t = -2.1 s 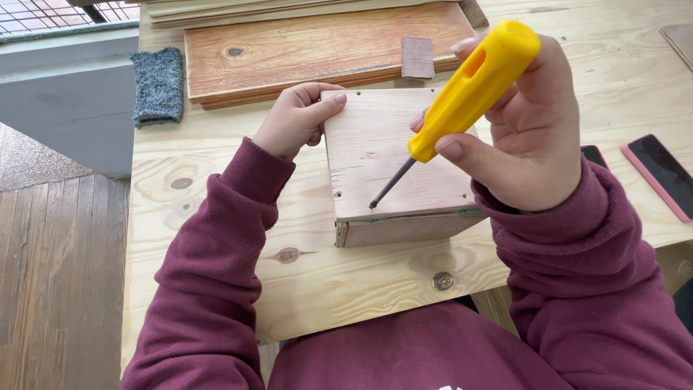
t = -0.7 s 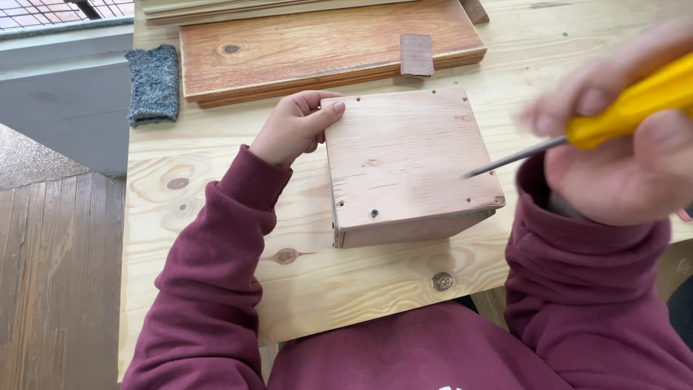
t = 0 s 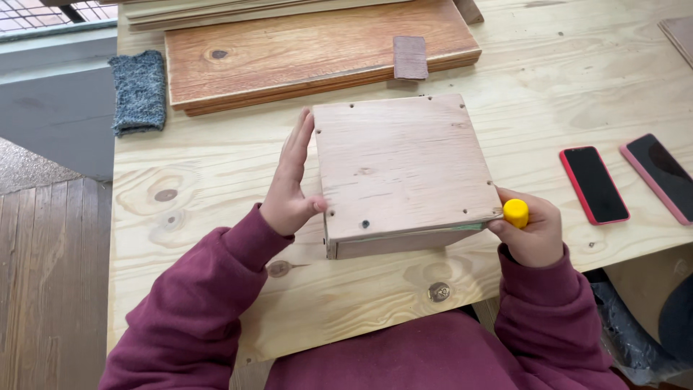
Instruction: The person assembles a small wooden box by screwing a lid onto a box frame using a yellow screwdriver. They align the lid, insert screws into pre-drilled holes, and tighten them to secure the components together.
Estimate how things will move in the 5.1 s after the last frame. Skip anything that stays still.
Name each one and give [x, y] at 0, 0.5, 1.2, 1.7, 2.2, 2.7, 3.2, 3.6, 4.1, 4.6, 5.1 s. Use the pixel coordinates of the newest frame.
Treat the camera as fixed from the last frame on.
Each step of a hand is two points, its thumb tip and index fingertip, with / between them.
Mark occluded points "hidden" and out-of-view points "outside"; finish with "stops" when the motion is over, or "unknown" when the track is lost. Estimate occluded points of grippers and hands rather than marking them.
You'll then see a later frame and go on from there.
yellow screwdriver: [515, 213] [528, 213] [513, 225] [512, 177] [451, 104] [448, 95] [530, 102] [537, 104] [513, 148] [521, 146] [502, 145]
plywood lid with drilled holes: [403, 166] [406, 160] [398, 164] [387, 159] [375, 155] [373, 153] [372, 113] [378, 159] [395, 162] [421, 119] [407, 131]
black screw: [365, 224] [364, 212] [350, 225] [387, 226] [449, 184] [449, 178] [363, 154] [291, 203] [287, 143] [332, 71] [323, 98]
left hand: [324, 214]/[311, 116] [313, 193]/[307, 106] [311, 216]/[307, 108] [289, 175]/[292, 141] [328, 261]/[320, 234] [330, 239]/[297, 174] [255, 97]/[271, 74] [316, 55]/[351, 51] outside/[357, 25] [321, 76]/[324, 39] [315, 103]/[327, 82]
right hand: [478, 223]/[487, 189] [495, 217]/[498, 195] [473, 225]/[490, 195] [473, 179]/[492, 153] [430, 111]/[421, 95] [427, 89]/[414, 79] [497, 110]/[493, 70] [515, 93]/[489, 84] [483, 163]/[476, 159] [504, 130]/[486, 138] [487, 136]/[466, 140]

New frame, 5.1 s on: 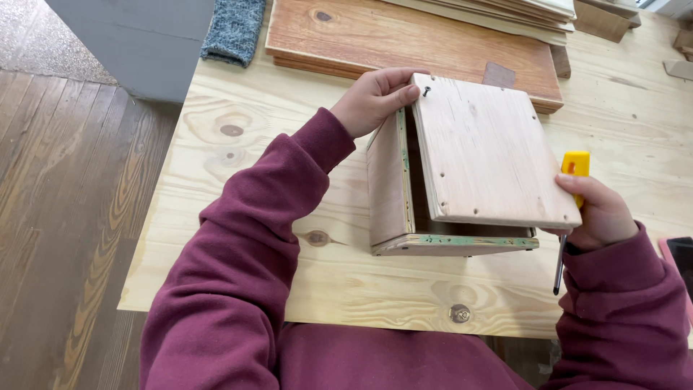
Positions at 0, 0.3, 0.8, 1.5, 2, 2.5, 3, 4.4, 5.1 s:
yellow screwdriver: [572, 195] [564, 217] [556, 204] [561, 252] [554, 245] [547, 251] [546, 147] [555, 241] [548, 245]
plywood lid with drilled holes: [489, 149] [480, 161] [462, 167] [459, 165] [453, 162] [464, 162] [450, 152] [461, 160] [464, 160]
wooden box frame: [417, 200] [417, 200] [417, 200] [417, 200] [417, 200] [455, 233] [445, 227] [459, 236] [463, 234]
black screw: [426, 91] [418, 100] [411, 103] [407, 101] [403, 99] [408, 99] [387, 184] [409, 206] [425, 208]
left hand: [420, 92]/[435, 77] [412, 101]/[423, 80] [403, 104]/[409, 79] [396, 100]/[400, 74] [389, 97]/[392, 71] [385, 99]/[391, 84] [364, 205]/[359, 193] [376, 215]/[373, 184] [431, 211]/[432, 199]
right hand: [561, 182]/[536, 179] [548, 196]/[532, 186] [524, 193]/[546, 206] [511, 269]/[542, 208] [516, 235]/[541, 206] [505, 239]/[536, 215] [525, 154]/[522, 140] [523, 235]/[539, 198] [515, 239]/[537, 202]

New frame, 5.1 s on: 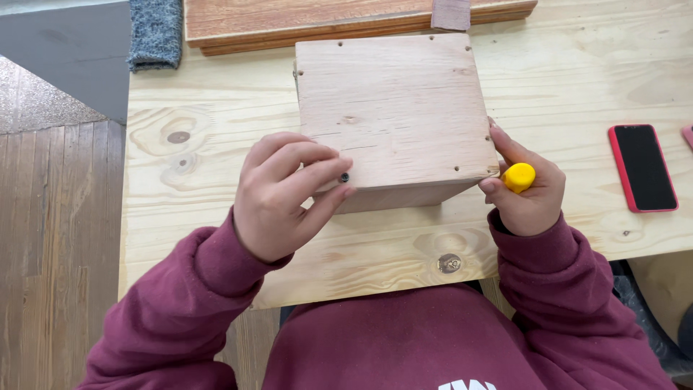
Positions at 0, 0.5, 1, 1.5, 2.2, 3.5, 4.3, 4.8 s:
black screw: [344, 178] [342, 173] hidden hidden [295, 216] [244, 137] [282, 201] [286, 212]
left hand: [351, 180]/[347, 166] [359, 171]/[336, 177] [353, 172]/[349, 176] [255, 175]/[259, 177] [279, 211]/[282, 212] [228, 148]/[230, 142] [260, 191]/[266, 189] [265, 203]/[271, 198]
right hand: [481, 180]/[498, 132] [476, 180]/[495, 136] [474, 179]/[490, 140] [472, 185]/[494, 141] [484, 171]/[499, 135] [488, 174]/[501, 135] [479, 174]/[493, 138] [475, 185]/[489, 149]

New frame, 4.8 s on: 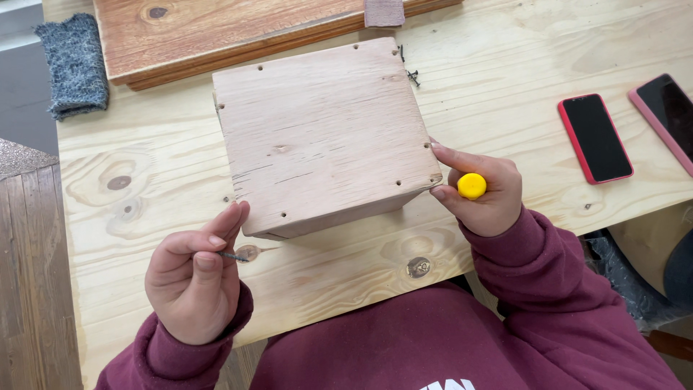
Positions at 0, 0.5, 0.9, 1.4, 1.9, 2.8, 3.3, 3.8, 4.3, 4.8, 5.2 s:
yellow screwdriver: [471, 186] [473, 185] [522, 179] [530, 174] [537, 171] [646, 64] [606, 72] [598, 106] [603, 143] [594, 84] [583, 110]
plywood lid with drilled holes: [323, 134] [327, 130] [327, 113] [327, 113] [327, 113] [325, 137] [326, 136] [325, 133] stops
black screw: [233, 257] [244, 250] [307, 226] [364, 198] [403, 179] [403, 179] [405, 177] [407, 172] [407, 173] [408, 169] [406, 167]
left hand: [207, 253]/[216, 245] [217, 246]/[224, 238] [296, 256]/[302, 239] [395, 177]/[401, 186] [398, 184]/[425, 150] [283, 230]/[255, 203] stops
right hand: [431, 188]/[439, 151] [435, 184]/[442, 147] [498, 169]/[509, 127] [503, 164]/[511, 131] [516, 169]/[504, 149] outside outside [635, 134]/[567, 91] [569, 208]/[580, 111] outside/[560, 49] [620, 97]/[512, 114]

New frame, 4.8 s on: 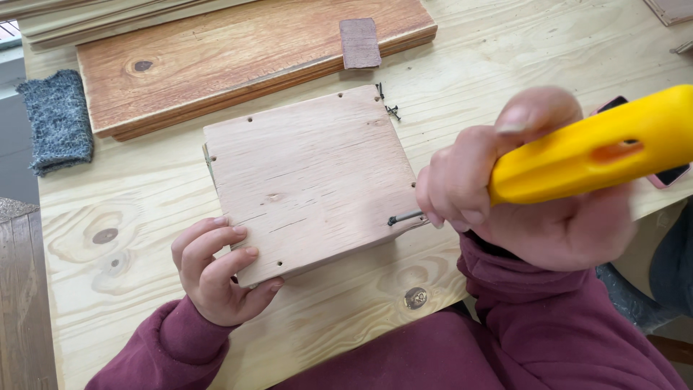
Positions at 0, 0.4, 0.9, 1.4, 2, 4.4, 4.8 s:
yellow screwdriver: [547, 168] [540, 194] [527, 165] [483, 146] [417, 115] hidden [433, 147]
plywood lid with drilled holes: [310, 179] [312, 178] [316, 180] [316, 180] [328, 192] [333, 197] [340, 217]
left hand: [276, 282]/[247, 254] [277, 279]/[249, 254] [270, 266]/[251, 240] [566, 135]/[523, 61] [411, 68]/outside unknown
right hand: [628, 178]/[515, 136] [570, 183]/[480, 195] [480, 218]/[473, 155] [423, 203]/[489, 87] [404, 236]/[393, 185] [406, 233]/[399, 198] [405, 233]/[400, 195]

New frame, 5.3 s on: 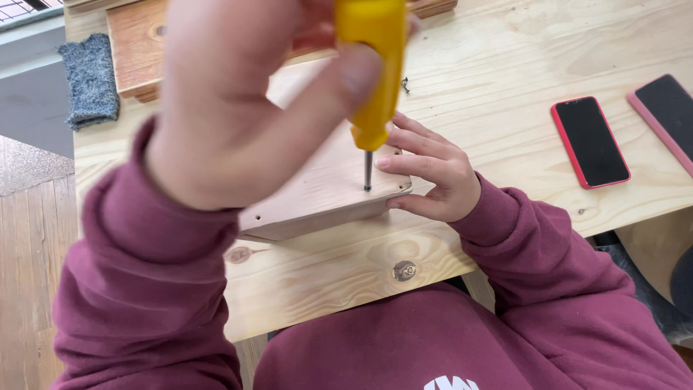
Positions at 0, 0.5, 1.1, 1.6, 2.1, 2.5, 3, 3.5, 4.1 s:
yellow screwdriver: [371, 87] [347, 74] [352, 71] [393, 90] [387, 63] [383, 44] [402, 46] outside [188, 195]
plywood lid with drilled holes: [325, 173] [317, 156] [310, 169] [249, 96] [257, 121] [249, 116] [258, 117] [307, 146] [320, 151]
wooden box frame: [323, 221] [323, 221] [323, 221] [323, 221] [323, 221] [323, 221] [323, 221] [323, 221] [297, 224]
black screw: [367, 188] [363, 186] [358, 184] [356, 178] hidden hidden hidden [379, 196] [335, 226]
left hand: [384, 94]/[366, 13] [412, 56]/[344, 41] [378, 38]/outside unknown
right hand: [389, 202]/[384, 164] [390, 201]/[384, 162] [391, 201]/[385, 163] [392, 203]/[390, 171] [395, 203]/[393, 188] [396, 197]/[395, 177] [394, 201]/[395, 188] [449, 160]/[419, 94] [427, 109]/[409, 95]

